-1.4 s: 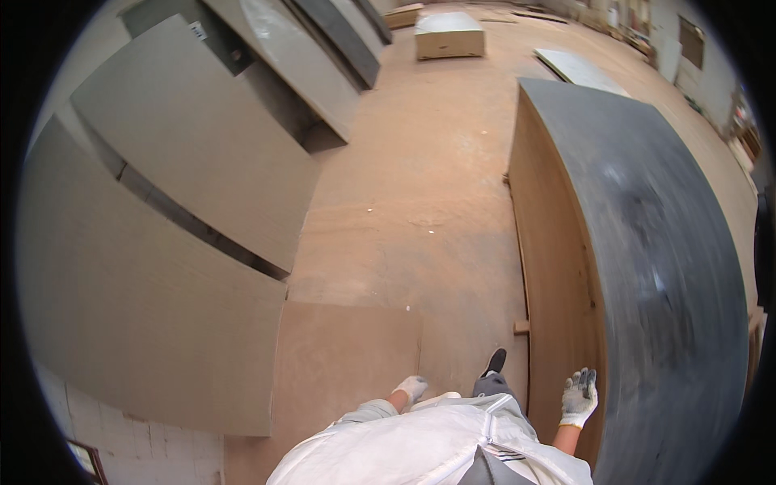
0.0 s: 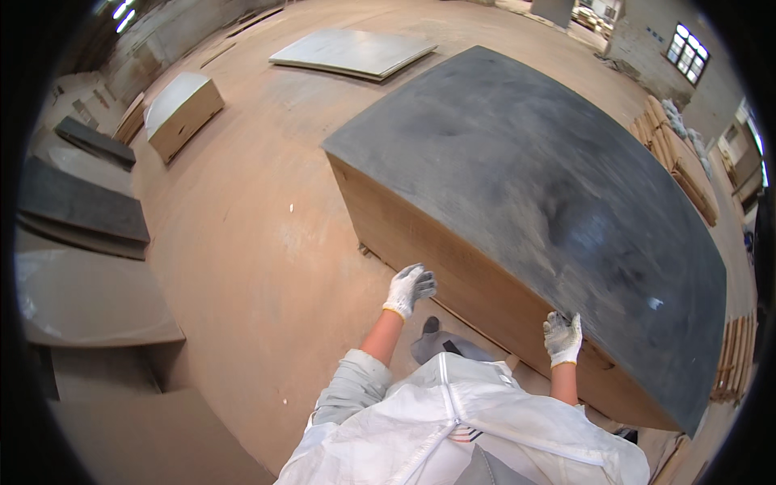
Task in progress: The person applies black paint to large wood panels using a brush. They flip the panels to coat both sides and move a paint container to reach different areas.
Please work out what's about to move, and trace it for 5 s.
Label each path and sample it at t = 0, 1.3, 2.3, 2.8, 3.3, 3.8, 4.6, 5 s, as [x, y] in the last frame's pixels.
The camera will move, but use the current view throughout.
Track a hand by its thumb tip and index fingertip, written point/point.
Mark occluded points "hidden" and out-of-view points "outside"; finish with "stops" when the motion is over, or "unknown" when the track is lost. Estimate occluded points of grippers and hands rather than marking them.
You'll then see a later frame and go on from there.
large black-painted wood panel: [558, 194] [558, 200] [495, 216] [457, 235] [416, 243] [406, 248] [434, 258] [443, 251]
left hand: [418, 268]/[421, 266] [446, 210]/[452, 226] [302, 174]/[311, 180] [257, 178]/[267, 183] [229, 182]/[238, 189] [225, 183]/[235, 189] [229, 201]/[236, 202] [302, 190]/[303, 170]
right hand: [579, 313]/[568, 310] [612, 339]/[606, 335] [436, 342]/[440, 344] [326, 336]/[331, 338] [269, 326]/[278, 329] [270, 336]/[280, 334] [312, 406]/[322, 386] [311, 396]/[316, 376]

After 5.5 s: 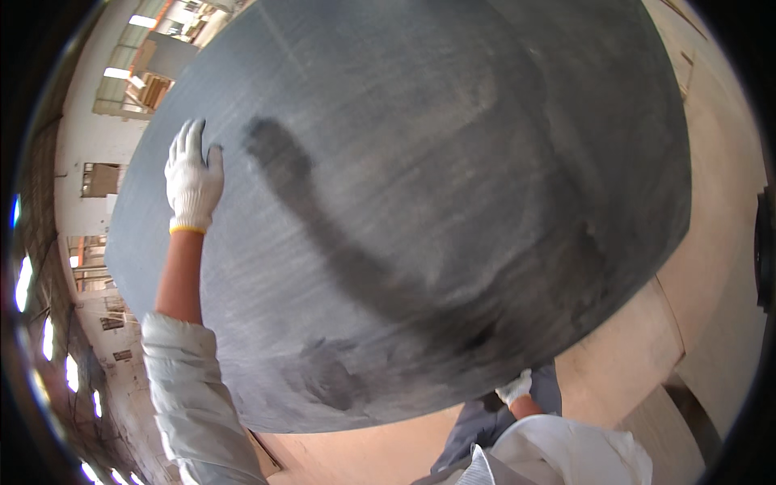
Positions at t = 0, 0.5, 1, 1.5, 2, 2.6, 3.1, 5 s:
large black-painted wood panel: [406, 182] [413, 152] [425, 166] [417, 148] [309, 170] [282, 217] hidden hidden
left hand: [212, 145]/[197, 119] [220, 6]/[210, 4] outside/[205, 1] outside/[164, 2] [33, 230]/[50, 196] [89, 371]/[95, 322] unknown

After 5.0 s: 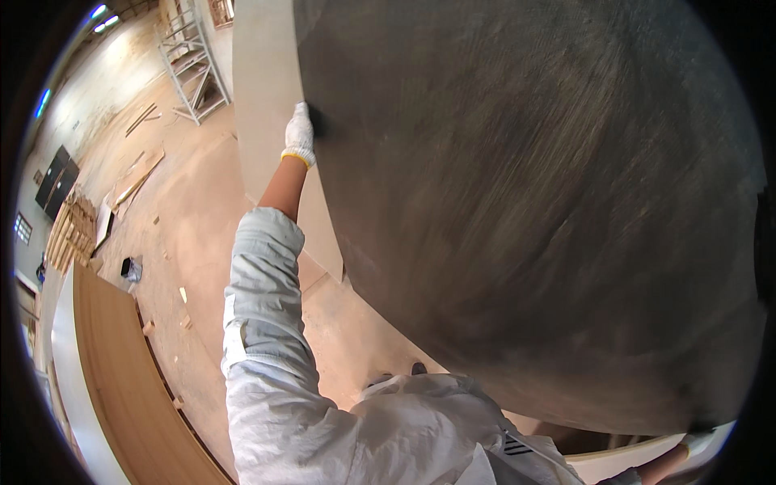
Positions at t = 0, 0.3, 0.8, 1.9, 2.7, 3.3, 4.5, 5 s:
large black-painted wood panel: [533, 206] [531, 213] [527, 225] [516, 205] hidden hidden hidden hidden
left hand: [298, 103]/[309, 110] [326, 98]/[324, 103] [348, 109]/[343, 109] [300, 455]/[301, 457] outside outside unknown
right hand: [714, 418]/[716, 418] [721, 389]/[722, 389] [725, 369]/[725, 369] [412, 362]/[415, 359] [248, 379]/[251, 383] [173, 418]/[177, 419] [148, 477]/[153, 479] outside

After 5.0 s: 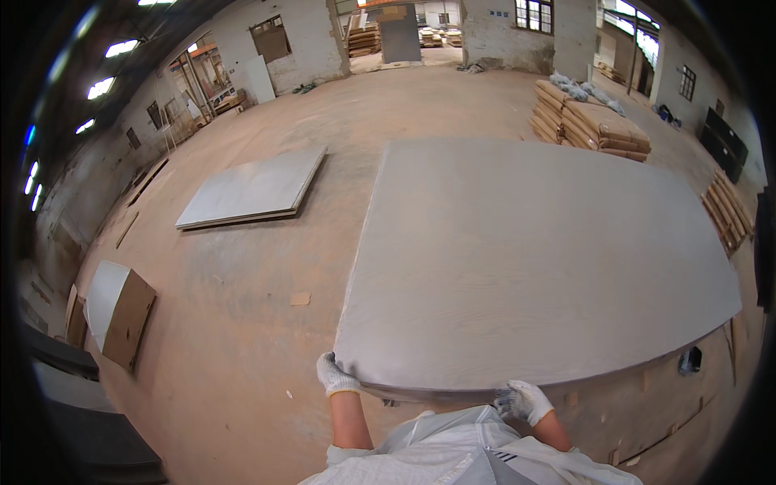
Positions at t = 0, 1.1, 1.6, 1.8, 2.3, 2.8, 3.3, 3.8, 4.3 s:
wood panel with gray and pale woodgrain faces: [540, 261] [527, 270] [521, 265] [529, 261] [528, 262] [549, 266] [557, 306] [519, 355] [501, 436]
left hand: [329, 350]/[332, 351] [340, 365]/[343, 359] [358, 381]/[364, 356] [365, 382]/[366, 359] [346, 355]/[342, 347] [364, 357]/[366, 361] [393, 455]/[391, 463] [321, 455]/[325, 462] [260, 469]/[265, 475]
right hand: [512, 383]/[501, 394] [496, 371]/[473, 385] [512, 355]/[499, 355] [514, 355]/[500, 356] [510, 353]/[497, 355] [515, 375]/[503, 372] [594, 419]/[588, 411] [526, 461]/[523, 456] outside

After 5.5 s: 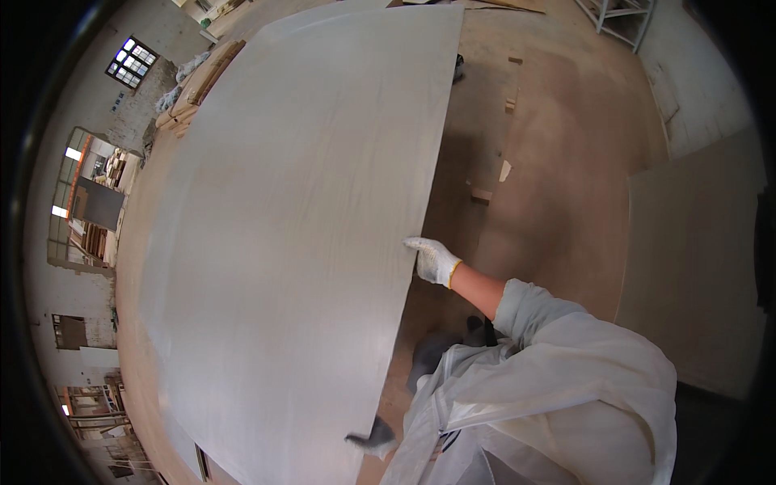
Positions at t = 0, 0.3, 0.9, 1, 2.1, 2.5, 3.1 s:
wood panel with gray and pale woodgrain faces: [309, 230] [320, 181] [328, 107] [330, 98] [420, 167] [508, 173] [622, 7]
left hand: [344, 432]/[348, 420] [345, 401]/[352, 393] [355, 359]/[357, 350] [367, 363]/[368, 354] [464, 425]/[447, 412] [516, 455]/[472, 451] outside
right hand: [406, 239]/[403, 244] [446, 158]/[439, 159] [437, 96]/[431, 102] [436, 82]/[431, 88] [592, 119]/[583, 115] [598, 11]/[587, 11] outside

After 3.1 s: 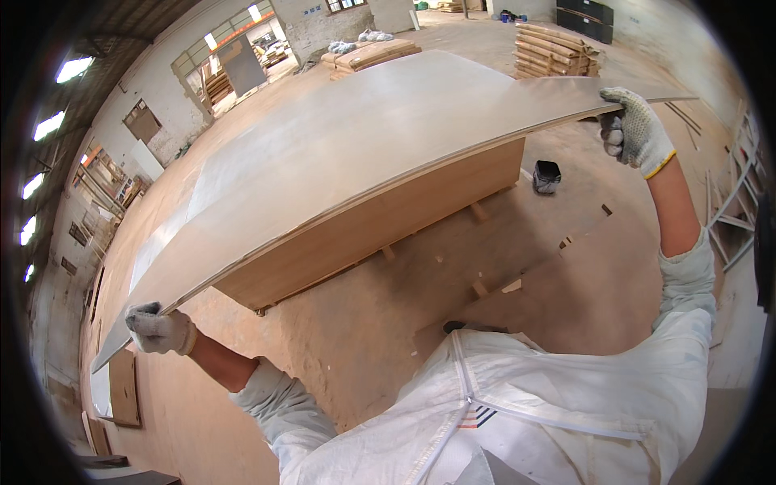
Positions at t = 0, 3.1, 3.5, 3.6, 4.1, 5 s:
wood panel with gray and pale woodgrain faces: [352, 164] [209, 171] [169, 167] [177, 166] [229, 164] [238, 171]
left hand: [126, 319]/[153, 312] [130, 217]/[135, 219] [140, 204]/[145, 204] [146, 199]/[151, 199] [193, 218]/[191, 214] [194, 251]/[190, 243]

